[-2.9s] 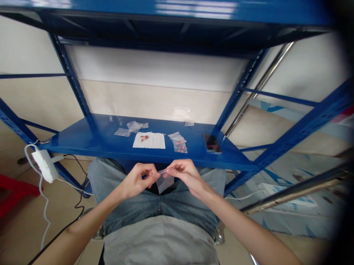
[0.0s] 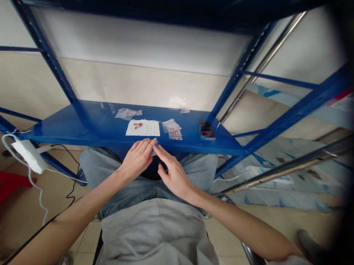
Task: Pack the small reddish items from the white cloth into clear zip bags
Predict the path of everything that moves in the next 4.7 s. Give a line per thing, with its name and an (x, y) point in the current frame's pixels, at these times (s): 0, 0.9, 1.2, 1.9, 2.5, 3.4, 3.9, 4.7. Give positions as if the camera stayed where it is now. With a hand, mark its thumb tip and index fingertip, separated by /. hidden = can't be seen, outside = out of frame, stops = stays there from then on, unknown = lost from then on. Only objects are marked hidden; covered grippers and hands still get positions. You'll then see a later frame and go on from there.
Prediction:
clear zip bag: (154, 148) (148, 160) hidden hidden hidden (134, 150) (131, 161) (131, 158)
left hand: (151, 153)/(158, 139) (150, 162)/(155, 158) (150, 165)/(157, 162) (155, 171)/(156, 168) (157, 179)/(160, 175) (144, 151)/(141, 151) (147, 151)/(142, 151) (145, 148)/(143, 149)
right hand: (161, 166)/(153, 146) (156, 169)/(146, 164) (156, 175)/(147, 173) (158, 179)/(150, 179) (156, 184)/(153, 184) (141, 125)/(138, 127) (138, 124)/(138, 126) (138, 127)/(137, 129)

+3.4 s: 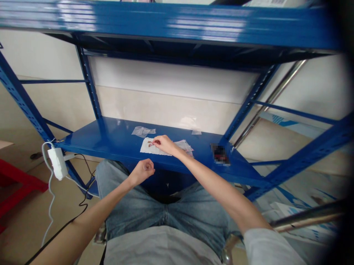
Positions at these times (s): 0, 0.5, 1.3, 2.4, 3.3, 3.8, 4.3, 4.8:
clear zip bag: (148, 169) (146, 180) (146, 177) (144, 171) stops
small reddish item: hidden hidden hidden hidden (149, 143) (145, 154) hidden hidden
left hand: (156, 170)/(153, 169) (161, 171)/(156, 170) (159, 167)/(156, 168) (156, 164)/(155, 162) stops
right hand: (155, 144)/(153, 146) (152, 143)/(152, 144) (151, 145)/(151, 147) (149, 140)/(149, 144) (150, 144)/(150, 144) (145, 155)/(145, 155) (155, 133)/(153, 135) (155, 140)/(153, 141)

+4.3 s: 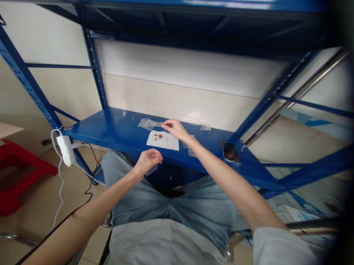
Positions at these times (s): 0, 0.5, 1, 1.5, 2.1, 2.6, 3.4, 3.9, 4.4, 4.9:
clear zip bag: (151, 165) (152, 166) (153, 168) (152, 167) (154, 170) (155, 170) (160, 175) (176, 177) stops
small reddish item: hidden (160, 134) (162, 130) (151, 155) hidden hidden hidden hidden hidden hidden
small reddish item: hidden hidden hidden hidden (155, 136) (154, 134) (161, 164) hidden hidden hidden
left hand: (165, 157)/(161, 157) (164, 157)/(162, 157) (165, 159)/(164, 159) (165, 159)/(162, 161) (167, 160)/(165, 160) (167, 161)/(165, 162) (173, 169)/(171, 173) (177, 171)/(181, 176) (174, 168)/(173, 171) (171, 165)/(171, 169)
right hand: (163, 126)/(161, 127) (162, 133)/(160, 134) (163, 130)/(161, 131) (153, 154)/(152, 156) (158, 136)/(156, 136) (155, 135)/(155, 135) (164, 165)/(166, 172) (183, 165)/(184, 170) (186, 171)/(188, 163) (185, 169)/(185, 174)

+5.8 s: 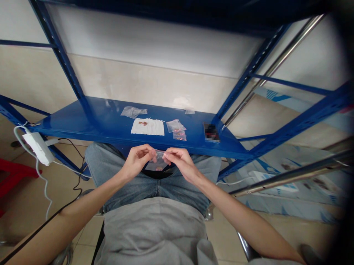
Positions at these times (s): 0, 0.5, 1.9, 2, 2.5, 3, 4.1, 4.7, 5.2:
clear zip bag: (157, 160) (158, 166) (162, 168) (161, 166) (162, 167) (177, 122) (176, 126) stops
clear zip bag: hidden hidden (130, 111) (130, 111) (130, 111) (130, 111) (126, 109) (143, 114) (169, 144)
left hand: (157, 151)/(156, 157) (161, 158)/(161, 162) (160, 160)/(158, 165) (158, 160)/(156, 165) (161, 158)/(154, 166) (157, 152)/(146, 163) (158, 169)/(153, 172) (144, 137)/(147, 142) (159, 151)/(160, 151)
right hand: (165, 153)/(165, 159) (161, 158)/(162, 163) (167, 159)/(167, 164) (165, 160)/(164, 164) (164, 157)/(163, 161) (173, 113)/(172, 117) (130, 114)/(129, 115) (156, 111)/(156, 116) (176, 144)/(177, 143)

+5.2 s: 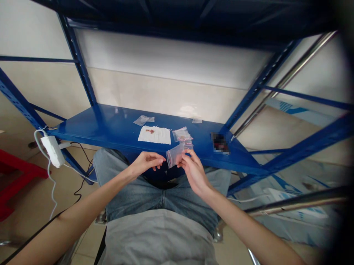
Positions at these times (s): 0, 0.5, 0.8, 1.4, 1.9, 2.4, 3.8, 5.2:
clear zip bag: (176, 155) (170, 164) (167, 169) (165, 169) (168, 173) (163, 169) hidden (143, 157)
left hand: (165, 160)/(166, 161) (163, 166)/(162, 170) (165, 171)/(164, 175) (161, 171)/(162, 172) (165, 174)/(173, 165) (164, 169)/(169, 164) (161, 182)/(167, 179) (158, 154)/(153, 156)
right hand: (182, 155)/(184, 154) (179, 159)/(183, 152) (168, 172)/(168, 166) (170, 173)/(166, 155) (169, 168)/(168, 155) (170, 172)/(161, 172) (162, 191)/(161, 190) (154, 129)/(152, 130)

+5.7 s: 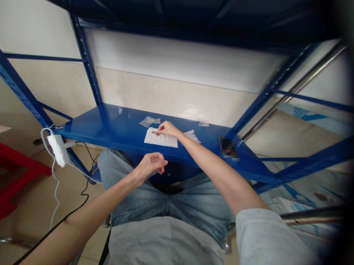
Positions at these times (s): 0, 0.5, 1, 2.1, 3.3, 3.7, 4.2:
clear zip bag: (156, 164) (153, 160) (154, 164) (149, 162) stops
small reddish item: (157, 133) (160, 122) (156, 150) hidden hidden hidden hidden
left hand: (169, 161)/(163, 162) (166, 157)/(161, 159) (168, 160)/(164, 162) (163, 159)/(159, 159) (161, 153)/(160, 154) stops
right hand: (158, 132)/(158, 133) (159, 124)/(159, 125) (158, 149)/(156, 151) (150, 136)/(150, 137) (156, 133)/(156, 134) (155, 133)/(156, 133) (152, 138)/(151, 138)

